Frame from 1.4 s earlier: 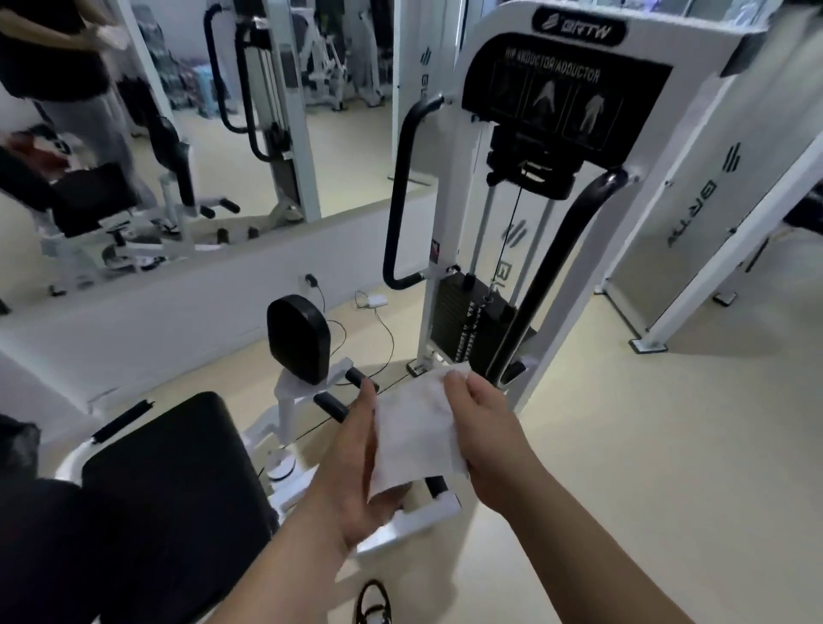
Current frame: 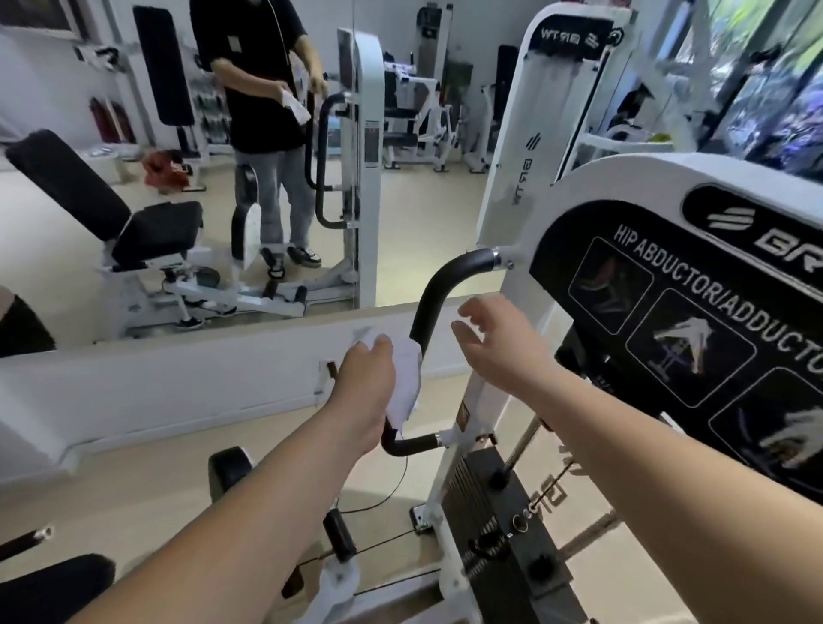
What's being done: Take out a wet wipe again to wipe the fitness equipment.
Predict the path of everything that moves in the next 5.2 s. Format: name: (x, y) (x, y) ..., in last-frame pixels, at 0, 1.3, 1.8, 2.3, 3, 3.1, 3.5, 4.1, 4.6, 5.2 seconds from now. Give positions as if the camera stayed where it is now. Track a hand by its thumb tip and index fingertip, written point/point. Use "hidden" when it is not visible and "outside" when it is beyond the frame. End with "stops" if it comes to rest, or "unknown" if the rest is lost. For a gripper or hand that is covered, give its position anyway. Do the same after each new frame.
white wet wipe: (399, 373) (471, 278) (473, 260) (471, 262) (472, 259) (472, 261) (472, 263) (474, 255) (425, 286) (477, 264)
left hand: (380, 334)/(392, 339) (477, 275)/(471, 269) (455, 288)/(460, 262) (452, 286)/(456, 262) (457, 284)/(464, 262) (460, 280)/(460, 263) (458, 289)/(461, 267) (471, 270)/(468, 265) (474, 265)/(482, 246) (474, 277)/(478, 247)
right hand: (454, 322)/(457, 315) (505, 258)/(509, 262) (511, 262)/(514, 266) (510, 258)/(515, 264) (506, 258)/(510, 264) (505, 260)/(510, 262) (506, 258)/(509, 262) (506, 260)/(512, 263) (500, 260)/(502, 261) (508, 260)/(512, 263)

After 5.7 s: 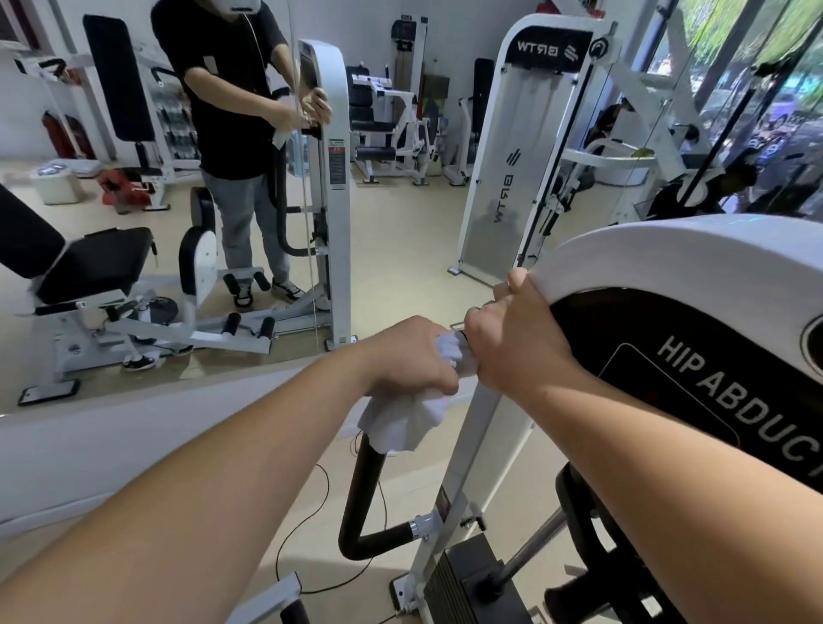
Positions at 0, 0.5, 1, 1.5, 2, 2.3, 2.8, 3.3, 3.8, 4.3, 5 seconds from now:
white wet wipe: (414, 401) (400, 383) (445, 333) (473, 325) (397, 396) (462, 316) (383, 409) (382, 434) (355, 447) (366, 431) (377, 422)
left hand: (444, 384)/(438, 363) (390, 342)/(409, 324) (460, 331)/(433, 331) (451, 342)/(444, 344) (363, 366)/(392, 385) (444, 337)/(449, 358) (360, 384)/(386, 387) (351, 410)/(377, 411) (346, 454)/(368, 461) (365, 431)/(375, 452) (401, 431)/(381, 404)
right hand: (495, 341)/(493, 348) (489, 339)/(493, 347) (483, 340)/(488, 349) (482, 332)/(489, 329) (491, 346)/(498, 353) (489, 339)/(480, 337) (487, 341)/(496, 350) (450, 443)/(471, 361) (415, 461)/(404, 442) (412, 467)/(402, 422) (406, 471)/(397, 468)

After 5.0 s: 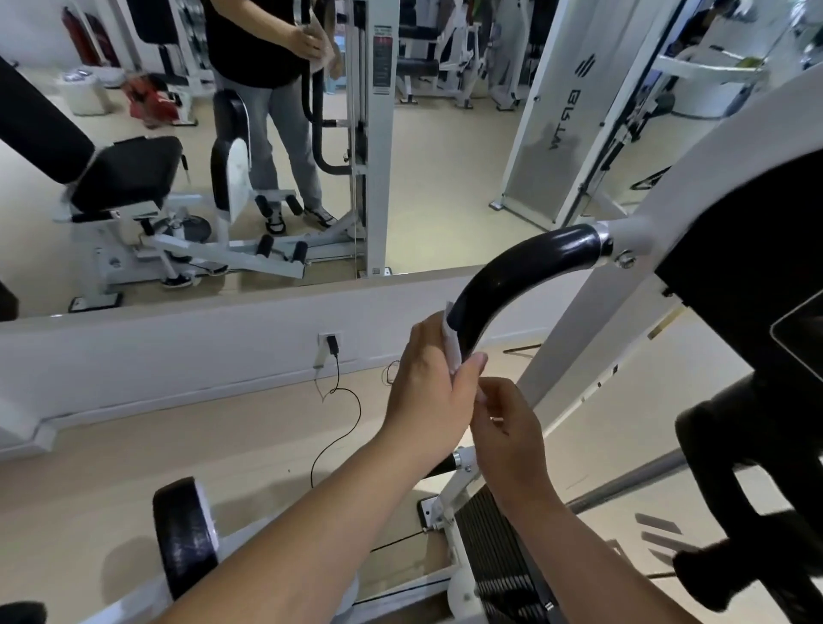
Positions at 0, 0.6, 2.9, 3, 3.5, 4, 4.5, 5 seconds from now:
white wet wipe: (451, 340) hidden (430, 360) (412, 402) (412, 537) (424, 474) (441, 367) (442, 371)
left hand: (482, 352)/(456, 319) (506, 329)/(486, 267) (418, 380)/(439, 360) (399, 422)/(413, 406) (391, 500)/(416, 500) (403, 467)/(401, 467) (409, 445)/(404, 411) (417, 443)/(411, 429)
right hand: (477, 400)/(466, 395) (570, 293)/(664, 322) (496, 386)/(500, 396) (489, 405)/(483, 409) (460, 443)/(454, 450) (461, 427)/(434, 443) (436, 396)/(425, 357) (445, 389)/(431, 364)

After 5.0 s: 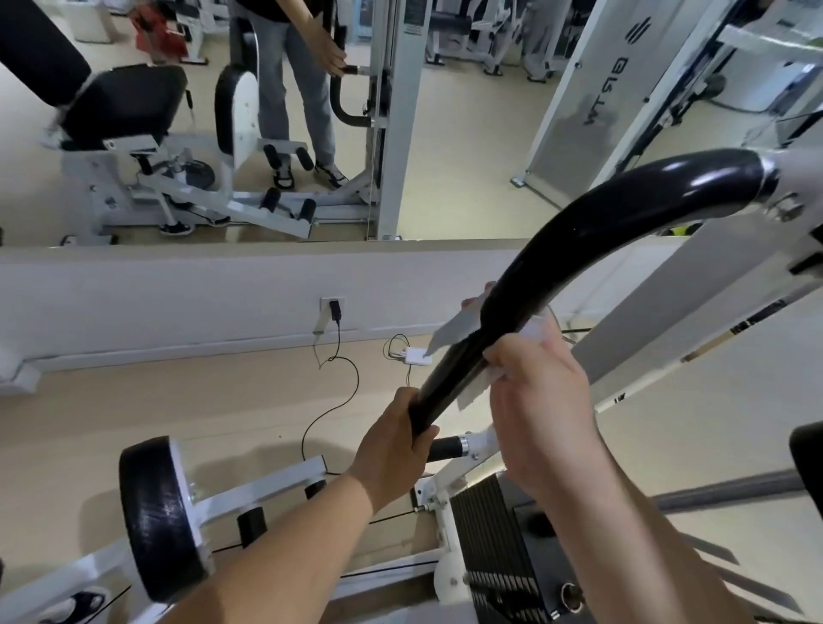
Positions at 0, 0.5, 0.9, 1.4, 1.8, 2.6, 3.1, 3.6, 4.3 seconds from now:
white wet wipe: (482, 345) (471, 344) (455, 355) (429, 365) (407, 408) (424, 384) (407, 407) (389, 435) (406, 519)
left hand: (429, 426)/(423, 410) (430, 424)/(426, 406) (429, 426)/(431, 411) (430, 428)/(428, 409) (393, 457)/(390, 414) (379, 471)/(384, 432) (375, 476)/(385, 440) (358, 505)/(368, 470) (415, 507)/(416, 513)
right hand: (484, 367)/(469, 334) (476, 377)/(455, 347) (456, 390)/(441, 354) (448, 405)/(435, 381) (419, 442)/(407, 406) (442, 416)/(425, 378) (424, 429)/(409, 391) (395, 445)/(391, 425) (417, 492)/(409, 492)

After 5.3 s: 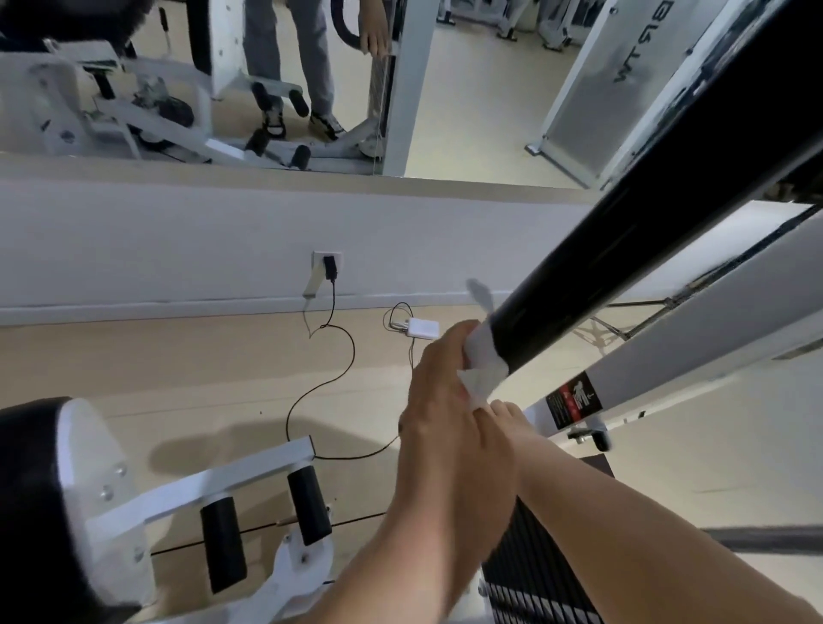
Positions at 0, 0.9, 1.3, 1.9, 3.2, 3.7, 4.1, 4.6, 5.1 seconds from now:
white wet wipe: (481, 358) (435, 412) (392, 398) (404, 505) (398, 369) (405, 379) (416, 376) (411, 385) (403, 395)
left hand: (465, 407)/(504, 336) (422, 429)/(446, 370) (413, 441)/(443, 374) (399, 501)/(406, 504) (372, 360)/(402, 373) (413, 382)/(439, 393) (424, 375)/(448, 400) (415, 384)/(435, 398) (420, 395)/(438, 407)
right hand: (465, 444)/(461, 417) (447, 445)/(455, 419) stops

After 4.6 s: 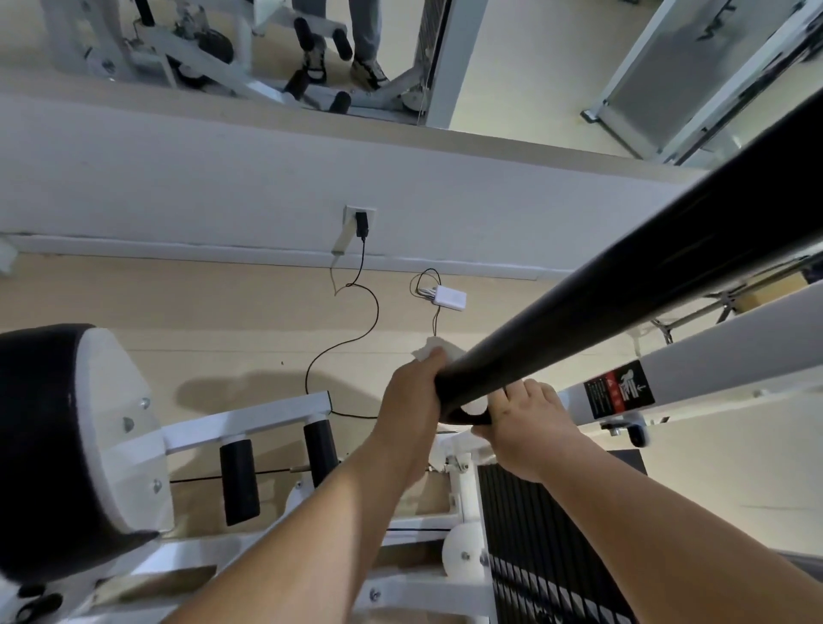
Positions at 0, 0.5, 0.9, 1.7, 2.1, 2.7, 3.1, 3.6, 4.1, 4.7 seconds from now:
white wet wipe: (444, 354) (434, 363) (394, 499) (566, 445) (443, 421) (465, 441) (581, 373) (462, 398) (480, 397) (475, 403)
left hand: (449, 353)/(469, 371) (453, 365)/(472, 381) (372, 454)/(392, 467) (420, 452)/(418, 437) (407, 461)/(405, 439) (412, 486)/(411, 464) (401, 498)/(403, 482) (415, 471)/(422, 454) (432, 471)/(443, 462) (430, 474)/(444, 474)
right hand: (473, 419)/(486, 397) (473, 419)/(484, 397) (475, 417)/(491, 372) (594, 413)/(571, 425) (444, 446)/(449, 406) (445, 474)/(453, 392) (555, 404)/(561, 383) (481, 413)/(469, 411) (491, 427)/(487, 408) (467, 441)/(473, 391)

